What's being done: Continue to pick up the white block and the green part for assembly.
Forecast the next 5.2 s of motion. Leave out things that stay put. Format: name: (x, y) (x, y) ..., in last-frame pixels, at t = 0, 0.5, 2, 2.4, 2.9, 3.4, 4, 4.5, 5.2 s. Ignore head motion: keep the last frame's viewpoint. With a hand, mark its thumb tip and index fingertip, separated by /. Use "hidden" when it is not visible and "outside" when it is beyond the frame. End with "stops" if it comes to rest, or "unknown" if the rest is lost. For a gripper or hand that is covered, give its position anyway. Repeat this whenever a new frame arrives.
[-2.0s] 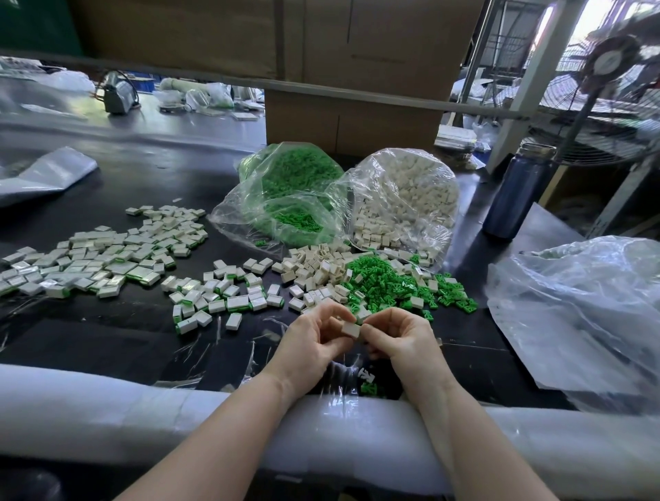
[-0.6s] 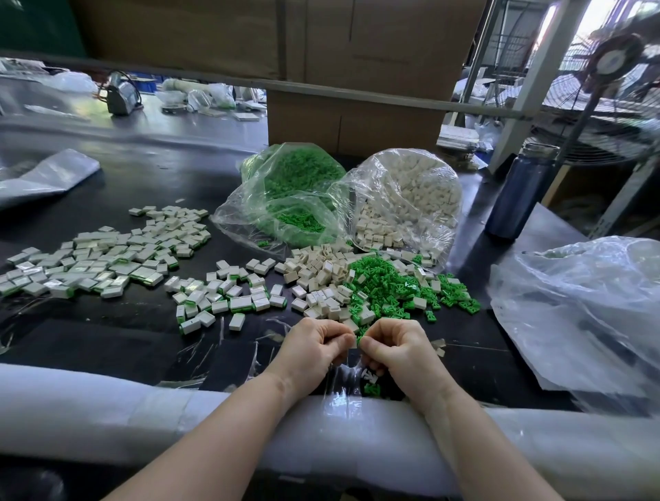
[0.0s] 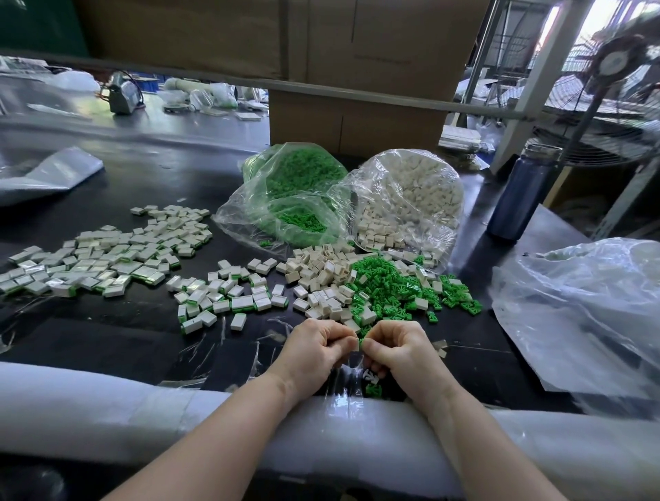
right hand: (359, 342)/(361, 353) (360, 335)/(361, 343) (360, 338)/(361, 347) (361, 332)/(363, 341) (361, 330)/(362, 333) (358, 337)/(358, 346) (356, 335)/(360, 339) (355, 324)/(337, 333) (351, 330)/(344, 341)

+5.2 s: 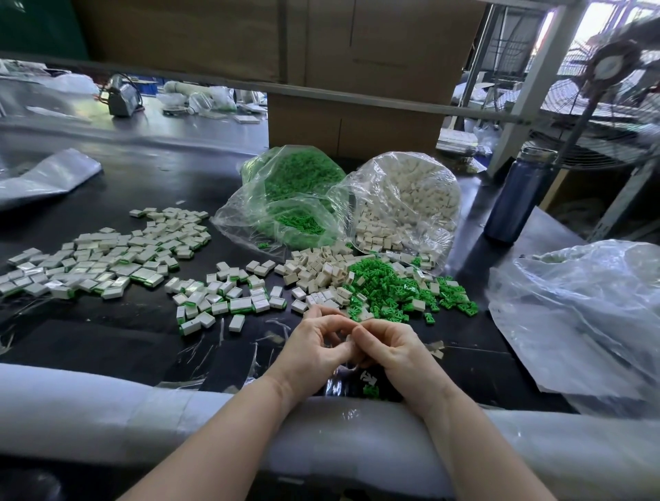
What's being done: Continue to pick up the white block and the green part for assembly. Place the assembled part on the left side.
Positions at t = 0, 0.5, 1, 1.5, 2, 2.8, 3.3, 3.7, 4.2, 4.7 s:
white plastic block: hidden hidden hidden hidden (349, 335) (277, 308) (284, 311) (290, 313) stops
small green plastic part: hidden hidden hidden hidden (355, 334) (281, 312) (286, 316) (290, 320) stops
white plastic block: (349, 327) (349, 327) (349, 327) (349, 327) (349, 327) (349, 327) (349, 327) (352, 338) (351, 344) (347, 333)
left hand: (363, 343)/(368, 333) (364, 345)/(368, 336) (366, 351)/(371, 345) (365, 351)/(372, 345) (362, 336)/(365, 330) (284, 305)/(275, 285) (337, 325)/(345, 297) (354, 333)/(359, 320) (358, 338)/(354, 335) (350, 335)/(354, 324)
right hand: (348, 331)/(341, 342) (348, 334)/(336, 337) (347, 339)/(339, 341) (352, 343)/(342, 344) (354, 326)/(350, 325) (401, 322)/(399, 316) (384, 334)/(375, 329) (370, 334)/(370, 328) (368, 336)/(375, 333) (363, 332)/(366, 328)

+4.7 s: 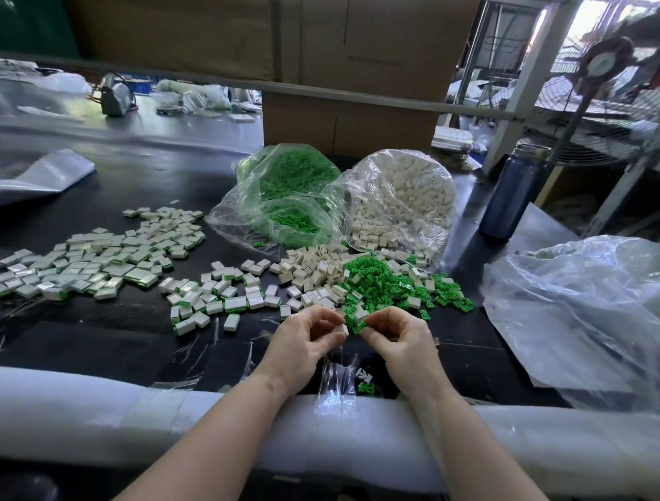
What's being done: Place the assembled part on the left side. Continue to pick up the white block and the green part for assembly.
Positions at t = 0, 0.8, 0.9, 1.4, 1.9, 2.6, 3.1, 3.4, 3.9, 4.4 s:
white plastic block: (341, 331) (344, 332) (344, 334) (347, 349) (345, 330) (344, 339) (348, 333) (343, 336) (347, 336) hidden
small green plastic part: (361, 325) (354, 328) (354, 330) (354, 328) (355, 325) (351, 338) (353, 331) (348, 335) (353, 336) hidden
left hand: (345, 333)/(349, 322) (347, 332)/(349, 326) (346, 334)/(350, 328) (350, 345)/(359, 343) (350, 336)/(355, 326) (349, 331)/(352, 341) (352, 333)/(359, 327) (345, 338)/(354, 339) (355, 335)/(361, 330) (352, 346)/(363, 340)
right hand: (359, 329)/(361, 326) (351, 334)/(352, 333) (349, 336)/(351, 336) (343, 350)/(357, 341) (352, 332)/(353, 330) (349, 336)/(351, 346) (350, 332)/(355, 336) (343, 340)/(350, 342) (349, 323)/(335, 339) (347, 337)/(336, 342)

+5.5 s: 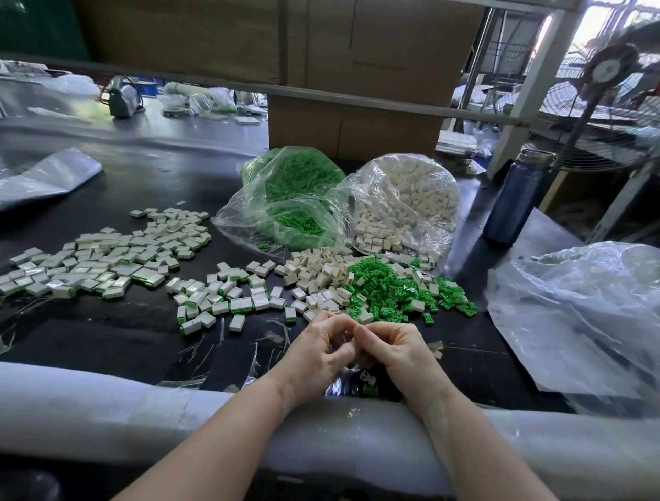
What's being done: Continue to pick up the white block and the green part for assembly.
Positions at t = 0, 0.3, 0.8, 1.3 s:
white plastic block: hidden (350, 334) (349, 333) (298, 309)
small green plastic part: hidden (355, 332) (355, 333) (306, 304)
left hand: (363, 340)/(370, 337) (358, 333)/(360, 333) (355, 334)/(357, 332) (304, 308)/(306, 290)
right hand: (352, 329)/(342, 342) (355, 335)/(355, 333) (360, 329)/(360, 333) (361, 331)/(363, 335)

